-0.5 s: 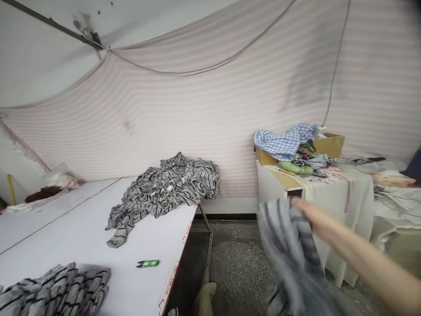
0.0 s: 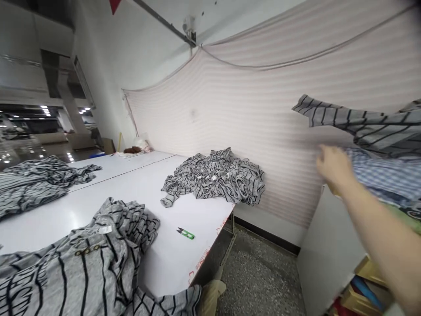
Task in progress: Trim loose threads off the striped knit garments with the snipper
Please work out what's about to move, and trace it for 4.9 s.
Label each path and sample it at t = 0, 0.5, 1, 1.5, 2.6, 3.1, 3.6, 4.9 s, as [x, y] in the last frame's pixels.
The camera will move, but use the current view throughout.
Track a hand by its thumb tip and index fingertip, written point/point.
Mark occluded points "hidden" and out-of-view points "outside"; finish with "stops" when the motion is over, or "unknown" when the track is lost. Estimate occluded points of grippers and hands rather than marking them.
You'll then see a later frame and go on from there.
green thread snipper: [186, 233] [186, 233] [178, 234] [113, 256] [103, 259] [102, 258] hidden hidden
grey striped garment with lettering and eyelets: [62, 276] [62, 276] outside outside outside outside outside outside
right hand: [308, 159]/[311, 155] [190, 229]/[187, 228] [175, 232]/[173, 235] [102, 249]/[104, 257] [108, 257]/[101, 252] [107, 255]/[100, 251] [101, 257]/[93, 252] [102, 256]/[92, 259]

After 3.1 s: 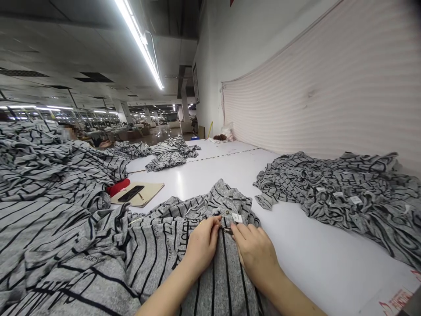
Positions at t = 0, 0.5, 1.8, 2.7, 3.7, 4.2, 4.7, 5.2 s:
green thread snipper: [230, 232] hidden hidden [235, 234] [242, 235] [251, 237] [238, 236] [256, 248]
grey striped garment with lettering and eyelets: [192, 262] [191, 262] [189, 258] [187, 257] [193, 255] [193, 254] [195, 256] [196, 259]
left hand: [217, 225]/[222, 226] [214, 230]/[218, 232] [215, 228]/[220, 228] [214, 227]/[218, 228] [225, 233]/[231, 223] [228, 231]/[231, 228] [227, 229]/[232, 231] [236, 234]/[232, 233]
right hand: [238, 234]/[230, 226] [234, 234]/[226, 224] [237, 235]/[227, 230] [233, 232]/[227, 232] [249, 237]/[241, 228] [252, 235]/[243, 228] [241, 234]/[235, 232] [251, 251]/[246, 245]

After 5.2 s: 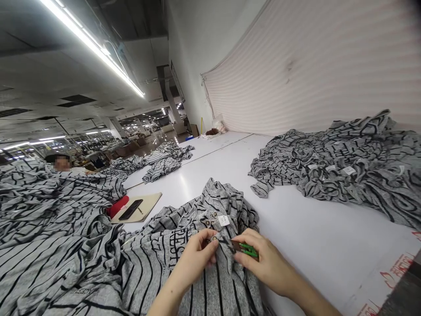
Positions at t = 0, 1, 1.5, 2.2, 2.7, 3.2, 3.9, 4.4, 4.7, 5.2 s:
green thread snipper: [245, 249] [231, 243] [241, 283] [218, 258] [217, 266] [218, 271] [211, 284] [210, 281] [216, 283] [216, 285]
grey striped garment with lettering and eyelets: [189, 270] [190, 277] [196, 302] [191, 308] [187, 313] outside outside stops
left hand: [221, 240]/[221, 237] [223, 248]/[222, 250] [201, 286]/[203, 275] [201, 296]/[203, 275] [192, 296]/[193, 278] [195, 311]/[198, 279] [195, 293]/[199, 282] [197, 296]/[205, 283] [194, 293]/[203, 285] [197, 290]/[203, 289]
right hand: [238, 255]/[233, 249] [225, 242]/[225, 247] [227, 283]/[223, 278] [215, 258]/[203, 251] [209, 272]/[200, 264] [209, 271]/[200, 270] [211, 282]/[199, 278] [213, 281]/[201, 280] [217, 285]/[205, 280] [219, 286]/[205, 281]

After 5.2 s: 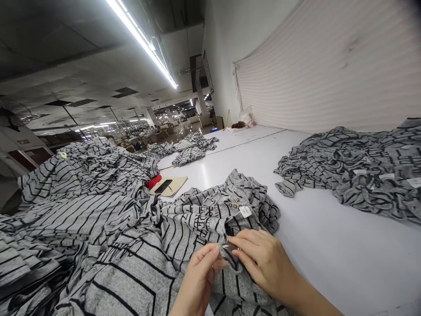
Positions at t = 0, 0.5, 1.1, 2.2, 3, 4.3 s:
green thread snipper: [236, 248] [234, 247] [241, 241] [236, 237] [260, 237] [257, 216]
grey striped garment with lettering and eyelets: [214, 265] [214, 259] [214, 254] [214, 252] [217, 245] [219, 248]
left hand: [221, 246]/[224, 248] [226, 248]/[231, 249] [213, 242]/[215, 241] [215, 243]/[217, 254] [235, 219]/[237, 218] [224, 236]/[229, 241]
right hand: [238, 249]/[227, 243] [230, 242]/[228, 244] [233, 241]/[226, 237] [236, 237]/[230, 233] [254, 237]/[251, 232] [250, 216]/[248, 210]

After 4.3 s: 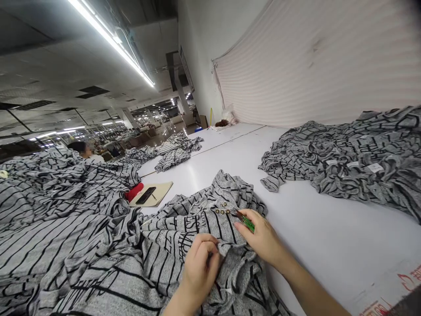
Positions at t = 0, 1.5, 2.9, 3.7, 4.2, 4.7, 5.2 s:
green thread snipper: [246, 221] [237, 212] [241, 219] [242, 220] [242, 220] [234, 220] [237, 226]
grey striped garment with lettering and eyelets: [207, 268] [206, 246] [205, 247] [205, 247] [205, 252] stops
left hand: [212, 251]/[218, 258] [221, 217]/[225, 206] [225, 219]/[223, 221] [225, 219]/[225, 217] [220, 227]/[223, 221] [225, 226]/[223, 226] [221, 226]/[220, 225]
right hand: [238, 224]/[236, 216] [231, 209]/[230, 215] [233, 219]/[228, 218] [232, 218]/[228, 219] [234, 216]/[234, 219] [225, 216]/[222, 220] [230, 226]/[225, 222]

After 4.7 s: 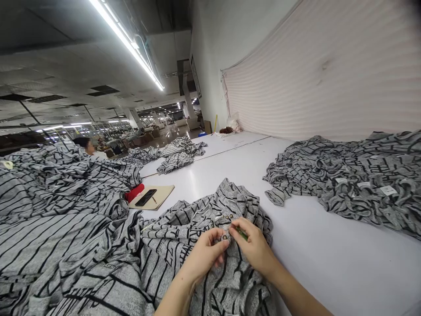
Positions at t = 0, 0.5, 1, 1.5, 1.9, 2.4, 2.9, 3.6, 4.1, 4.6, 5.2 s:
green thread snipper: [241, 233] [244, 241] [242, 244] [238, 240] [241, 239] [249, 235] [255, 285] [258, 315] [235, 266] [247, 262] [273, 273]
grey striped garment with lettering and eyelets: [208, 268] [208, 268] [207, 270] [207, 271] [207, 271] [208, 271] [212, 291] [213, 301] [210, 298] [210, 292] [210, 275]
left hand: [232, 240]/[229, 239] [228, 239]/[227, 238] [230, 239]/[228, 234] [227, 241]/[226, 236] [227, 240]/[228, 234] [226, 249]/[226, 239] [213, 269]/[215, 275] [217, 264]/[213, 247] [213, 263]/[211, 250] [216, 266]/[212, 247] [217, 252]/[216, 255]
right hand: [232, 228]/[229, 233] [238, 240]/[232, 235] [237, 242]/[231, 236] [237, 240]/[232, 236] [236, 238]/[232, 238] [240, 238]/[238, 238] [256, 280]/[245, 281] [255, 307]/[242, 310] [235, 272]/[225, 264] [238, 258]/[232, 247] [258, 264]/[262, 274]

